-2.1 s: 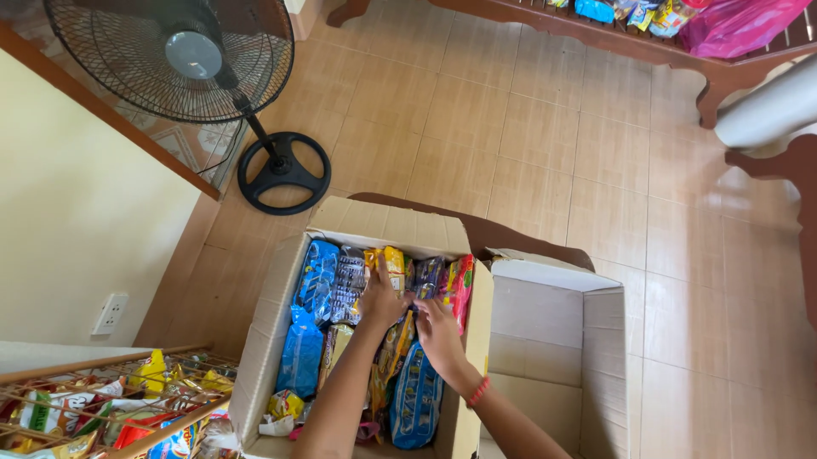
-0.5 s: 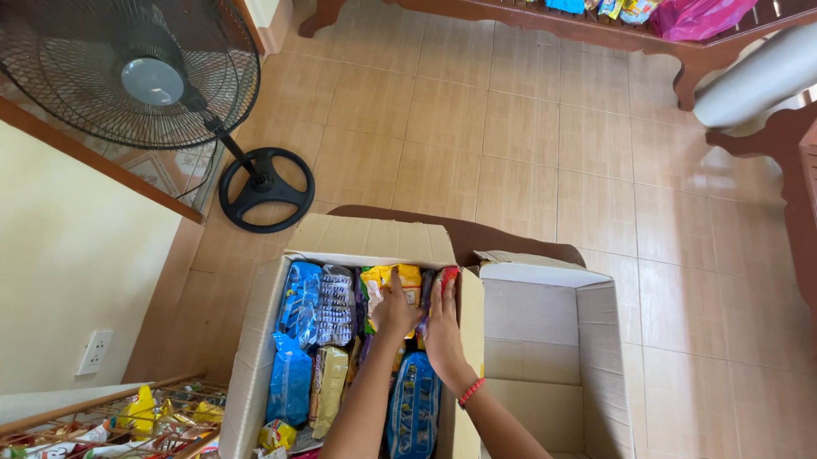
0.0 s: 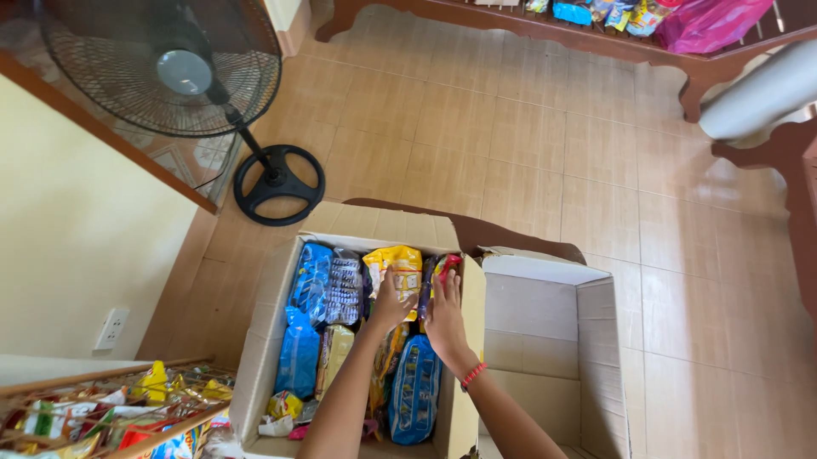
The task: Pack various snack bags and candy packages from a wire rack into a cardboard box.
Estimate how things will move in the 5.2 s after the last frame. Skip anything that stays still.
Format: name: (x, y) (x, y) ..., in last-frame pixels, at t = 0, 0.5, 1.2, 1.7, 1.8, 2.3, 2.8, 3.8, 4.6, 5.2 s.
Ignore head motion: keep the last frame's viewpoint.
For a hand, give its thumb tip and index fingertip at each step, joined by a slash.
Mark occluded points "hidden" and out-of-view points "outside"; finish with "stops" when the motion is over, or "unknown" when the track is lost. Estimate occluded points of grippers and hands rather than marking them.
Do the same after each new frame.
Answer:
yellow and white snack pack: (396, 273) (405, 276) (363, 314) stops
left hand: (415, 297)/(387, 265) (405, 305)/(387, 274) outside unknown
right hand: (432, 304)/(438, 275) (424, 320)/(442, 290) outside unknown

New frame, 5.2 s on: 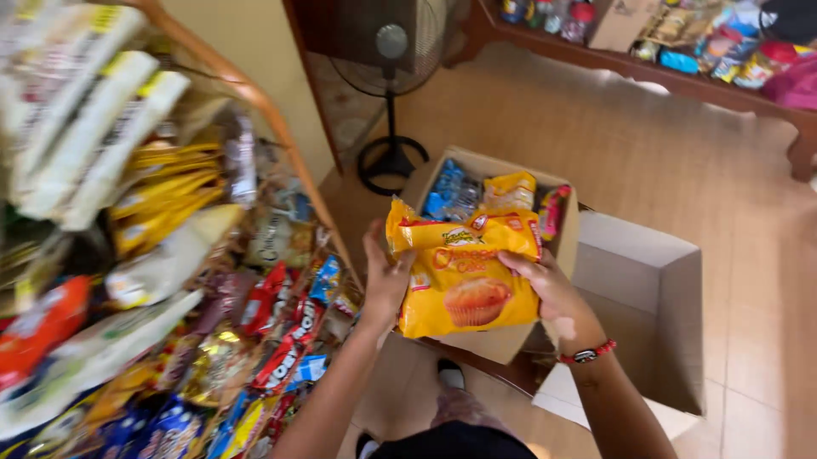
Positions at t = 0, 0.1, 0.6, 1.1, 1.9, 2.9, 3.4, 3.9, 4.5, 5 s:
yellow and white snack pack: (509, 193) (509, 193) (509, 193) (509, 193) (509, 193) (528, 182) (521, 192) stops
orange Cheese Cake bag: (466, 272) (481, 267) (510, 289) (496, 261) (513, 265) (495, 190) (493, 198) (493, 190) stops
left hand: (412, 251)/(388, 220) (442, 255)/(406, 213) (523, 333)/(530, 248) (492, 295)/(503, 228) (499, 301)/(499, 243) (506, 222)/(504, 182) (499, 217)/(495, 188) (513, 209)/(512, 181) (511, 221)/(507, 193) (483, 246)/(481, 212)
right hand: (503, 257)/(495, 238) (515, 259)/(505, 247) (532, 264)/(520, 262) (533, 237)/(542, 221) (529, 261)/(507, 236) (523, 206)/(522, 178) (530, 204)/(530, 178) (516, 192)/(532, 177) (525, 213)/(540, 190) (510, 227)/(514, 202)

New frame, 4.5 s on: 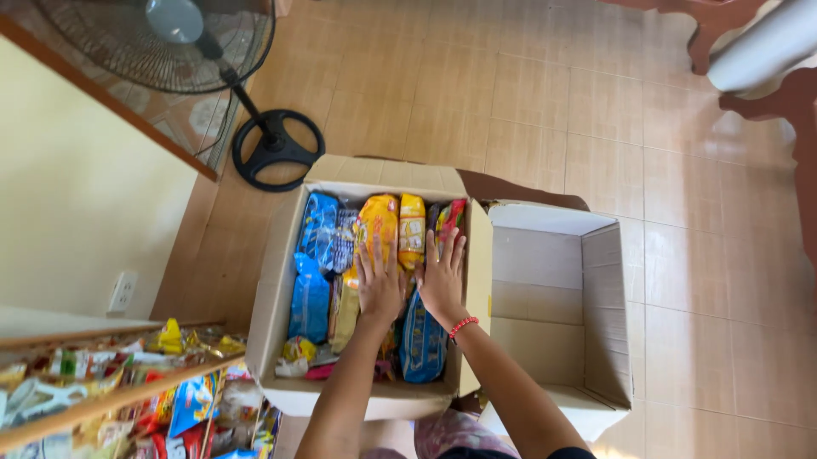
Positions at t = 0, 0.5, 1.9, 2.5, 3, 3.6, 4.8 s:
left hand: (404, 271)/(392, 238) (365, 352)/(351, 311) unknown
right hand: (418, 262)/(430, 230) (400, 297)/(398, 262) outside unknown

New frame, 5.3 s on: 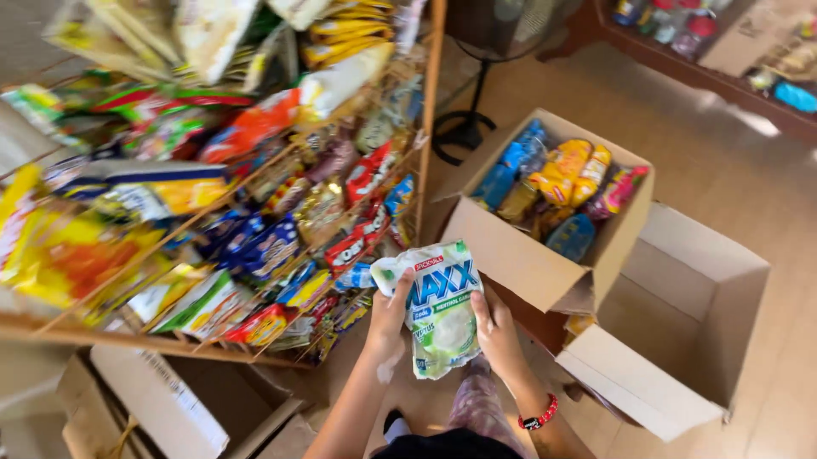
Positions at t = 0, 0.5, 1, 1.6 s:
white and green Maxx candy bag: (437, 306) (536, 252) (552, 232) (547, 195)
left hand: (409, 270)/(417, 267) (500, 222)/(508, 225) (533, 220)/(527, 224) (549, 195)/(539, 186)
right hand: (474, 292)/(463, 288) (562, 251)/(552, 245) (579, 223)/(573, 221) (592, 224)/(586, 223)

